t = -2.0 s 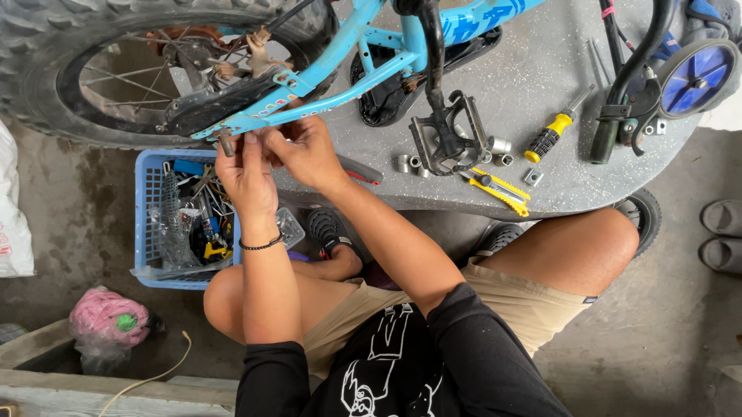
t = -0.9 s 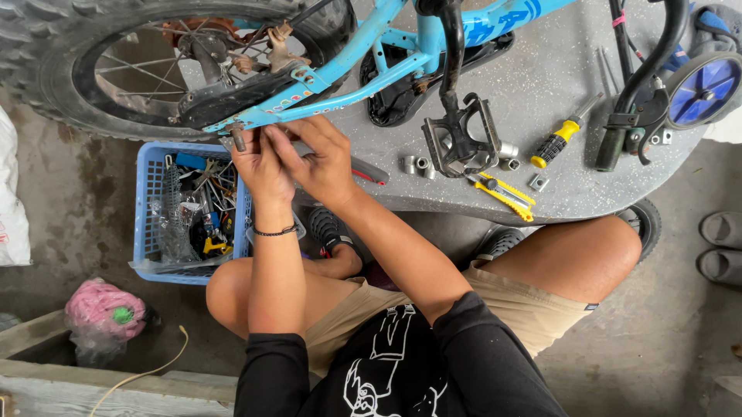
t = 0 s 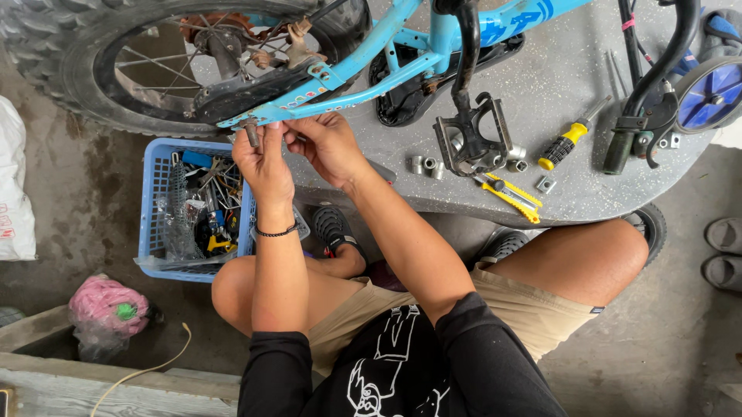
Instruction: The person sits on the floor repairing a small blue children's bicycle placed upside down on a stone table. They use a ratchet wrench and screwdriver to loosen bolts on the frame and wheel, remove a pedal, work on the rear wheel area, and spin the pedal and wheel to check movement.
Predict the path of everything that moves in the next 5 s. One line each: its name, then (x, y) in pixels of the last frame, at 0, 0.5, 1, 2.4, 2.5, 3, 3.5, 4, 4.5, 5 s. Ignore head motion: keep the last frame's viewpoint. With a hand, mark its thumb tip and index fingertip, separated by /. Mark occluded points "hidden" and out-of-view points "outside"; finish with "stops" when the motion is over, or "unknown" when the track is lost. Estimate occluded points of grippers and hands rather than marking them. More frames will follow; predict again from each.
left hand: (274, 117)/(275, 117) (279, 118)/(274, 114) (272, 118)/(272, 112) (282, 118)/(282, 106) (283, 116)/(284, 108) (267, 129)/(253, 115) (273, 123)/(259, 105) (273, 120)/(275, 112) (278, 134)/(273, 114) (288, 141)/(279, 112)
right hand: (290, 113)/(282, 116) (287, 110)/(284, 112) (286, 115)/(283, 117) (301, 122)/(299, 116) (306, 123)/(304, 120) (281, 124)/(281, 114) (287, 120)/(284, 110) (288, 117)/(284, 115) stops

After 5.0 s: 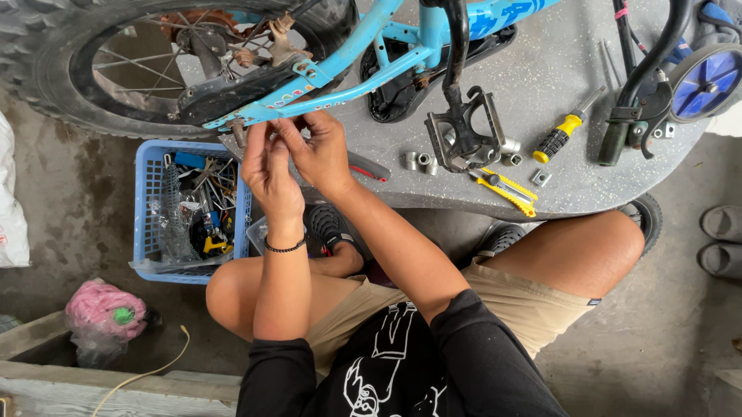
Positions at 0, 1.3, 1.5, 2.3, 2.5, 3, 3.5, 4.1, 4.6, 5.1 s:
ratchet wrench with red and grey handle: (354, 162) (354, 162) (354, 162) (354, 162) (354, 162) (332, 167) (334, 195) (319, 193) (307, 202) (333, 201)
left hand: (278, 139)/(268, 110) (268, 149)/(256, 133) (259, 139)/(246, 119) (266, 117)/(266, 100) (249, 125)/(244, 114) (281, 142)/(260, 123) (297, 148)/(289, 122) (284, 125)/(280, 110) (278, 123)/(276, 113) (295, 137)/(280, 111)
right hand: (277, 121)/(276, 118) (276, 121)/(274, 115) (268, 126)/(268, 113) (275, 112)/(269, 110) (306, 139)/(306, 122) (350, 171)/(348, 164) (356, 225)/(347, 180) (331, 214)/(329, 163) (318, 240)/(319, 172) (347, 234)/(340, 175)

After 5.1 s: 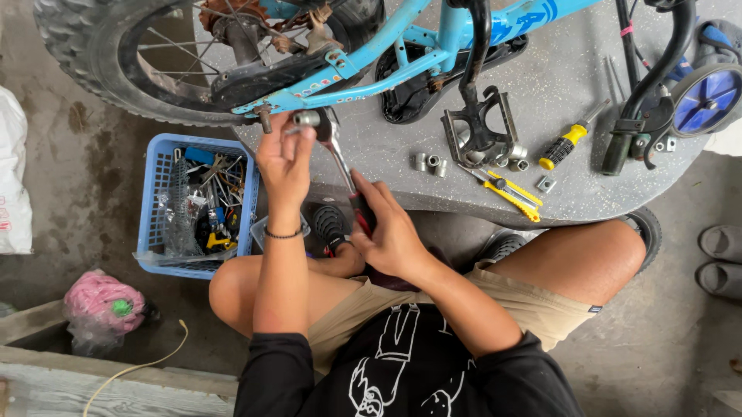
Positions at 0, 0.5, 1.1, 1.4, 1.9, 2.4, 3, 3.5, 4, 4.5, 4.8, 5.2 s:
ratchet wrench with red and grey handle: (351, 189) (358, 209) (372, 207) (353, 190) (344, 182) (331, 191) (358, 176) (362, 192) (372, 173) (368, 158) (365, 144) (365, 144)
left hand: (312, 132)/(299, 106) (342, 169)/(353, 152) (352, 182)/(354, 159) (330, 151)/(308, 118) (305, 123)/(306, 107) (282, 116)/(293, 124) (306, 121)/(305, 103) (290, 111)/(291, 107) (288, 114)/(288, 105) (279, 121)/(265, 103) (275, 119)/(254, 98) (281, 120)/(255, 97)
right hand: (357, 228)/(354, 170) (356, 197)/(371, 165) (363, 180)/(369, 144) (349, 210)/(349, 171) (345, 198)/(337, 163) (323, 212)/(324, 168) (372, 207)/(351, 160) (364, 230)/(359, 175) (372, 205)/(376, 157) (312, 139)/(317, 118) (289, 115)/(285, 109) (292, 118)/(294, 112)

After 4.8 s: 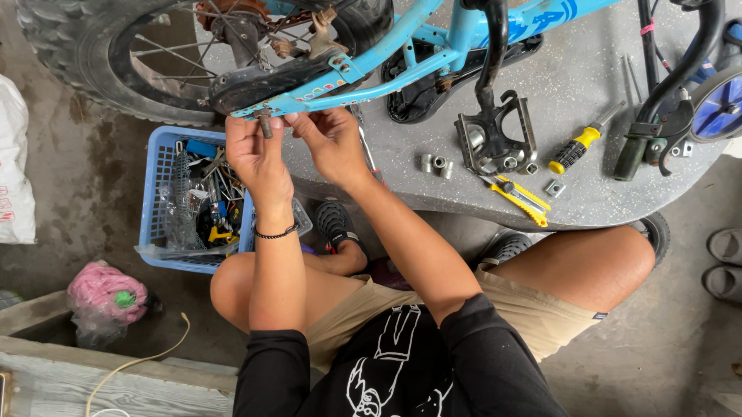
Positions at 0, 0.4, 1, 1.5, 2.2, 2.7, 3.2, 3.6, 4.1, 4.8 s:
left hand: (277, 117)/(256, 96) (283, 118)/(256, 95) (286, 114)/(275, 99) (295, 144)/(280, 105) (287, 159)/(285, 145) (310, 165)/(298, 135) (306, 160)/(297, 136) (285, 143)/(274, 120) (279, 144)/(273, 121) (286, 138)/(280, 117)
right hand: (291, 113)/(288, 107) (295, 116)/(296, 110) (301, 114)/(298, 112) (299, 113)/(293, 111) (298, 113)/(295, 109) (298, 113)/(294, 112) (298, 116)/(295, 111) (293, 115)/(286, 108) (301, 102)/(302, 123) (364, 181)/(379, 161)

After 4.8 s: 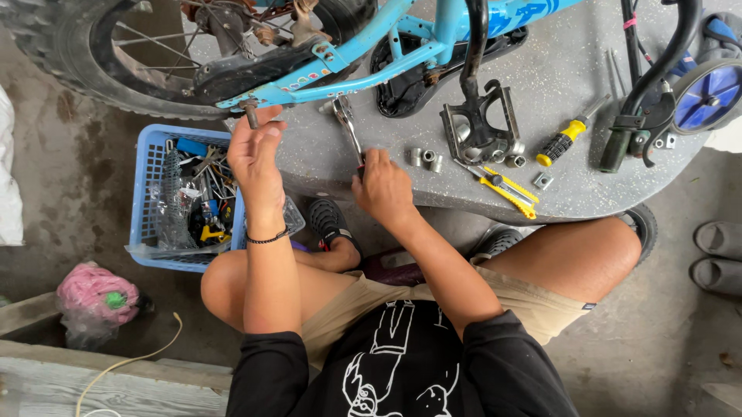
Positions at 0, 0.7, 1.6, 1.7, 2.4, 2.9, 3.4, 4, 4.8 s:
ratchet wrench with red and grey handle: (361, 162) (324, 185) (325, 182) (344, 170) (310, 187) (277, 186) (356, 148) (340, 165) (344, 164)
left hand: (275, 133)/(269, 112) (294, 118)/(292, 97) (287, 115)/(282, 104) (290, 116)/(281, 103) (285, 113)/(284, 108) (283, 111)/(281, 103) (286, 107)/(273, 92) (283, 118)/(291, 102) (289, 131)/(285, 100)
right hand: (354, 176)/(370, 156) (321, 206)/(320, 180) (323, 229)/(326, 177) (362, 209)/(347, 164) (304, 244)/(318, 171) (246, 245)/(292, 162) (399, 177)/(354, 145) (361, 212)/(345, 158) (376, 211)/(344, 166)

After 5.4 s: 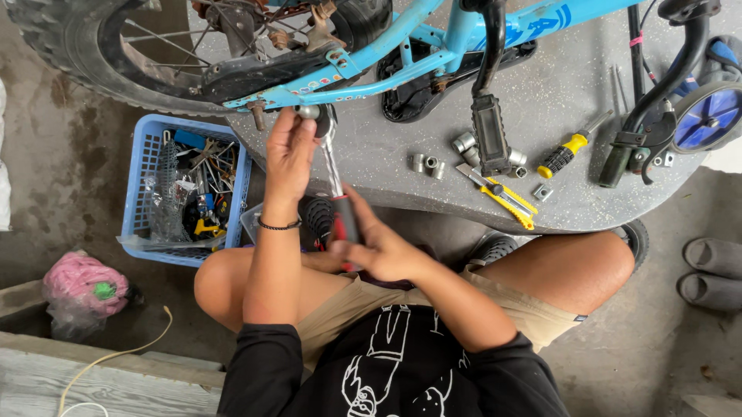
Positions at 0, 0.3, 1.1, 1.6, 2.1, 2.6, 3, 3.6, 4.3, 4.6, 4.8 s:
ratchet wrench with red and grey handle: (336, 190) (295, 192) (365, 159) (307, 191) (295, 187) (296, 191) (332, 186) (343, 181) (300, 193) (328, 189) (339, 185)
left hand: (310, 125)/(313, 112) (289, 116)/(298, 105) (291, 113)/(300, 102) (282, 113)/(293, 106) (290, 108)/(304, 111) (280, 112)/(291, 108) (290, 114)/(299, 106) (291, 117)/(299, 110) (284, 115)/(288, 107) (288, 113)/(295, 106) (288, 117)/(294, 108)
right hand: (340, 249)/(345, 184) (277, 258)/(305, 183) (409, 203)/(368, 168) (299, 257)/(313, 187) (273, 254)/(306, 177) (276, 257)/(306, 185) (335, 244)/(337, 181) (362, 239)/(337, 184) (283, 247)/(290, 192) (328, 239)/(317, 190) (342, 233)/(321, 193)

